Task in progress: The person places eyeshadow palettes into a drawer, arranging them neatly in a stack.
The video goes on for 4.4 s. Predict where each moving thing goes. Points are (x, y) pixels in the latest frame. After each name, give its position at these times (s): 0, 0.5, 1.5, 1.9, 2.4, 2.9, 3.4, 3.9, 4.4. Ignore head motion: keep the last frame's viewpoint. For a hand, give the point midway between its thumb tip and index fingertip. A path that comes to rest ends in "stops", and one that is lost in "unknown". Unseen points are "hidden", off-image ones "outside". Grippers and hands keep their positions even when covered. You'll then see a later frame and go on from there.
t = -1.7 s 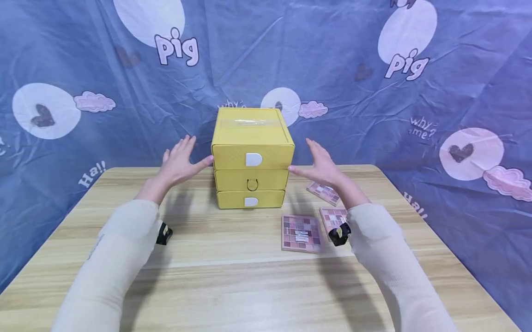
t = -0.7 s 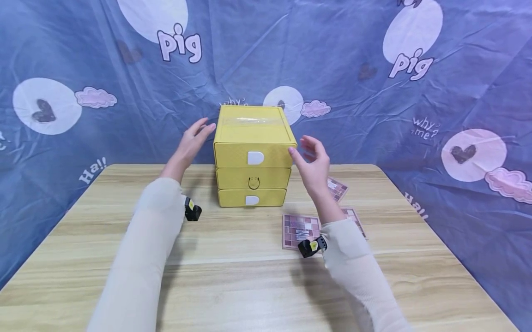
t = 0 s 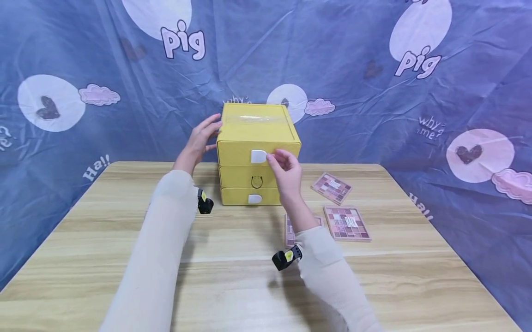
yellow drawer with white handle: (258, 154) (259, 154) (259, 158) (260, 162) (261, 169) (261, 178) (263, 187) (264, 196) (264, 200)
right hand: (277, 154) (267, 159) (267, 163) (269, 171) (272, 181) (273, 193) (276, 204) (277, 215) (278, 220)

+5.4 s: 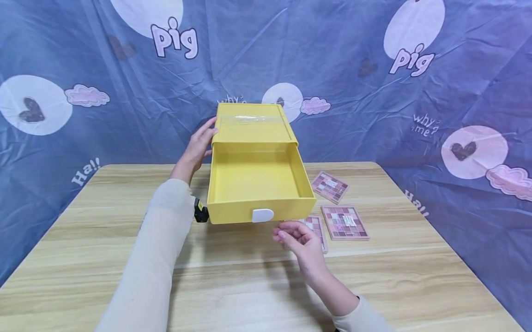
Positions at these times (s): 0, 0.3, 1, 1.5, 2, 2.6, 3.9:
right hand: (287, 232) (307, 232) (341, 209) (357, 208) (358, 210) (355, 213) (359, 225)

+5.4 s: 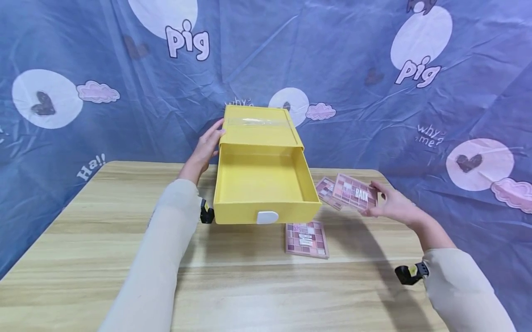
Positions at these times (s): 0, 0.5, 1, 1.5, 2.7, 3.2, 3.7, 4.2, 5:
pink eyeshadow palette: (355, 194) (348, 163) (326, 144) (286, 149) (246, 185) (245, 188) stops
right hand: (374, 199) (369, 166) (346, 146) (306, 148) (262, 180) (261, 187) (264, 180) (284, 163) (334, 174)

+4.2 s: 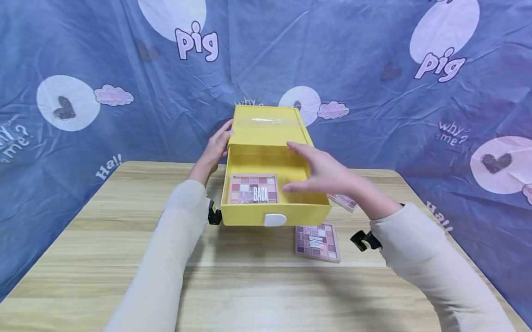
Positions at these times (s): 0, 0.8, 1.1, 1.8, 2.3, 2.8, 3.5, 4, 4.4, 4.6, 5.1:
pink eyeshadow palette: (317, 242) (317, 242) (317, 242) (317, 242) (318, 241) (317, 240) (317, 239) (323, 237) (334, 227) (340, 221) (352, 195)
right hand: (292, 165) (346, 176) (344, 199) (340, 229) (335, 237) (334, 240) (334, 241) (344, 239) (356, 230) (363, 223) (376, 199)

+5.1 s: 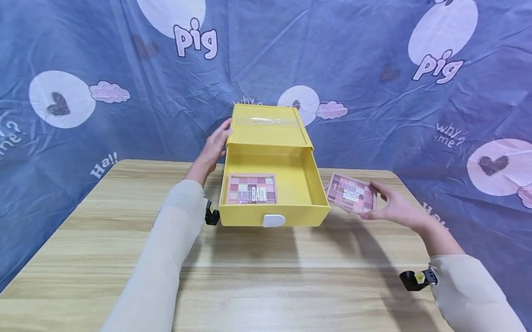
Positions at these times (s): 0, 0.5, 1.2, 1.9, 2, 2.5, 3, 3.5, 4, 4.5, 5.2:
pink eyeshadow palette: (351, 195) (361, 168) (331, 148) (283, 161) (279, 165) (264, 179) (254, 184) stops
right hand: (375, 199) (387, 172) (355, 149) (307, 158) (302, 162) (284, 174) (274, 184) (274, 184) (274, 180) (317, 140) (352, 154)

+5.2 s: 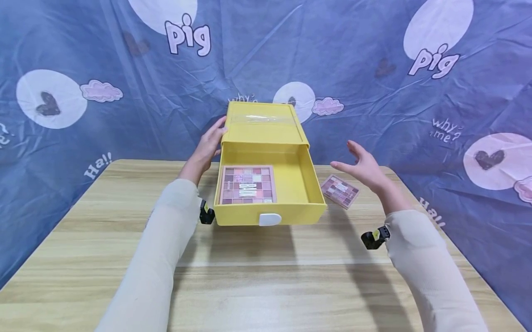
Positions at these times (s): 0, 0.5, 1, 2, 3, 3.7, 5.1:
pink eyeshadow palette: (340, 191) (340, 191) (341, 190) (337, 186) (336, 190) (337, 190) (344, 153)
right hand: (349, 151) (359, 172) (360, 188) (352, 198) (355, 198) (359, 195) (375, 147)

